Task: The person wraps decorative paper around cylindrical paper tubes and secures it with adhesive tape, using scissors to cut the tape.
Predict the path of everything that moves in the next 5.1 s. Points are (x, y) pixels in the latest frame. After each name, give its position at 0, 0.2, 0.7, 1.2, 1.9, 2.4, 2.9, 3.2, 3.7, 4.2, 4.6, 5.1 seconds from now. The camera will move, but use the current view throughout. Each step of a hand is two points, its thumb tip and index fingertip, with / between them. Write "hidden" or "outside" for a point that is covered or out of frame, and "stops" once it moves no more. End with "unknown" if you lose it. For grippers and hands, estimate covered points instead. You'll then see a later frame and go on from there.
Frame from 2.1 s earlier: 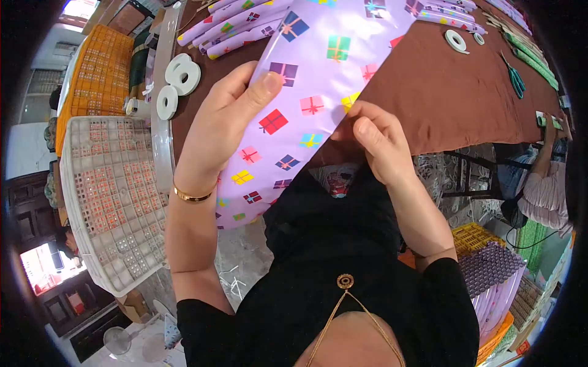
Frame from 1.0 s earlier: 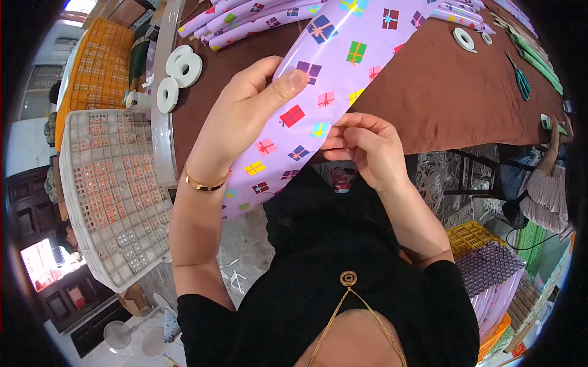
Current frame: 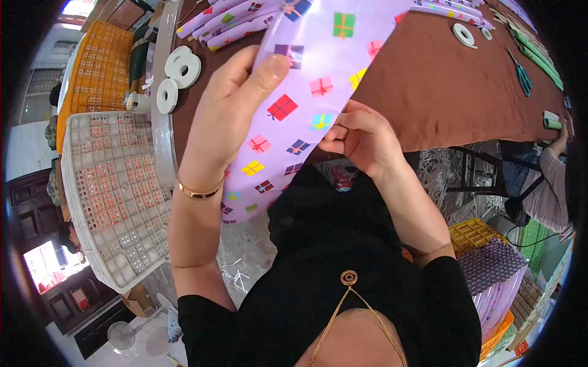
purple gift-print wrapping paper roll: (323, 64) (310, 55) (311, 63) (340, 119) (332, 119) (332, 101) (321, 92) (318, 90) (318, 89) (318, 91) (323, 94) (326, 93)
left hand: (285, 54)/(295, 61) (263, 44)/(284, 47) (271, 50)/(286, 56) (320, 91)/(322, 100) (313, 157)/(311, 96) (292, 129)/(304, 89) (301, 113)/(305, 79) (301, 111)/(307, 92) (298, 109)/(304, 96) (300, 114)/(305, 99) (305, 123)/(303, 106) (310, 116)/(314, 96)
right hand: (340, 116)/(327, 110) (348, 109)/(323, 103) (330, 115)/(320, 94) (385, 133)/(363, 73) (349, 89)/(363, 95) (355, 68)/(364, 65) (337, 111)/(326, 86) (335, 103)/(325, 89) (336, 105)/(328, 94) (338, 110)/(331, 95) (332, 81)/(331, 68) (331, 76)/(331, 69)

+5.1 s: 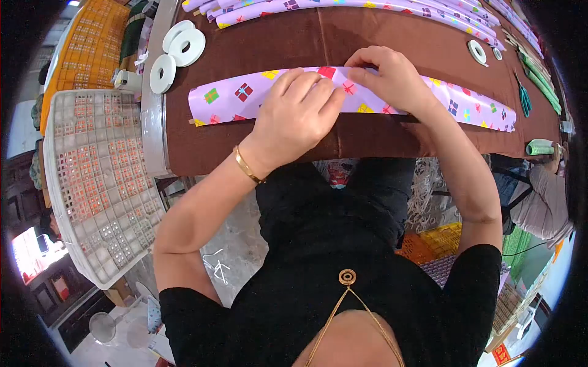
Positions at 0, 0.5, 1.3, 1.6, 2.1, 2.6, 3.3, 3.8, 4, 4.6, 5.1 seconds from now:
left hand: (329, 111)/(338, 92) (330, 113)/(337, 105) (296, 110)/(305, 103) (296, 113)/(298, 112) (262, 126)/(249, 120) (241, 132)/(233, 128) (226, 114)/(229, 113) (221, 129)/(222, 127) (219, 131)/(216, 122) (240, 107)/(247, 89) (340, 80)/(337, 67)

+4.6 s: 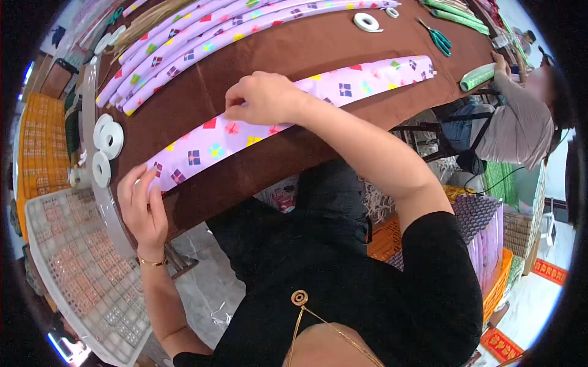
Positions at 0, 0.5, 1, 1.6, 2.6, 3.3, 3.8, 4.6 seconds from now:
purple gift-print wrapping paper roll: (231, 134) (242, 130) (245, 127) (227, 112) (221, 128) (242, 159) (231, 166) (272, 140)
left hand: (153, 185)/(152, 170) (222, 127)/(217, 115) (224, 128)/(220, 119) (214, 144)/(181, 130) (192, 149)/(186, 152) (235, 185)/(216, 168) (164, 221)/(146, 208) (232, 176)/(215, 156)
right hand: (231, 114)/(236, 110) (229, 122)/(236, 112) (283, 114)/(280, 96) (300, 102)/(307, 65) (316, 82)/(294, 70) (311, 133)/(283, 108) (308, 134)/(286, 105) (327, 130)/(321, 100)

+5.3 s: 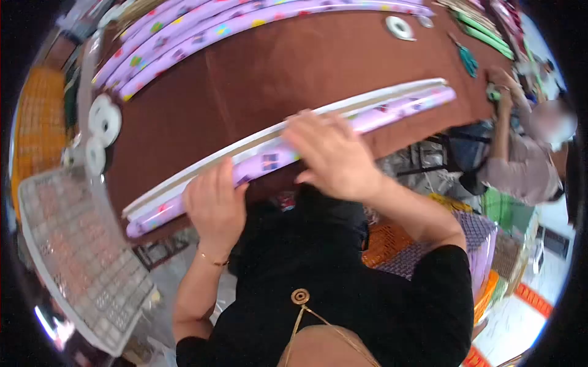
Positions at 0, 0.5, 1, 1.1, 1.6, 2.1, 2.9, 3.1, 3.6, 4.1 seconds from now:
purple gift-print wrapping paper roll: (276, 154) (257, 164) (257, 157) (254, 159) (273, 149) (279, 150) (281, 152) (275, 153) (260, 160) (250, 167)
left hand: (241, 181)/(224, 157) (216, 200)/(208, 186) (214, 196)/(200, 177) (213, 201)/(199, 180) unknown
right hand: (303, 181)/(286, 130) (389, 120)/(392, 80) (385, 107)/(386, 71) (383, 105)/(384, 70) (283, 154)/(291, 123) (317, 112)/(305, 39) (450, 80)/(454, 45) (430, 76)/(428, 63) (346, 141)/(347, 108) (346, 138)/(350, 106)

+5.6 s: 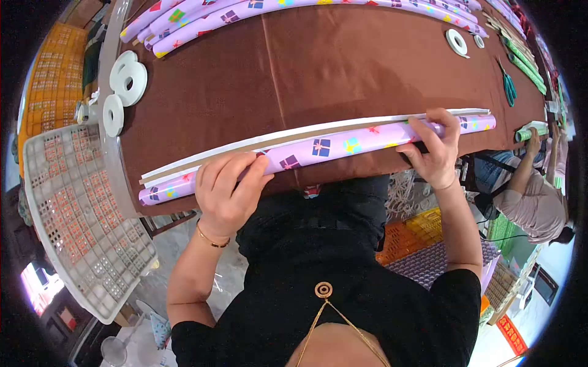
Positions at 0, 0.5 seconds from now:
right hand: (397, 148)/(413, 119) (411, 140)/(429, 121)

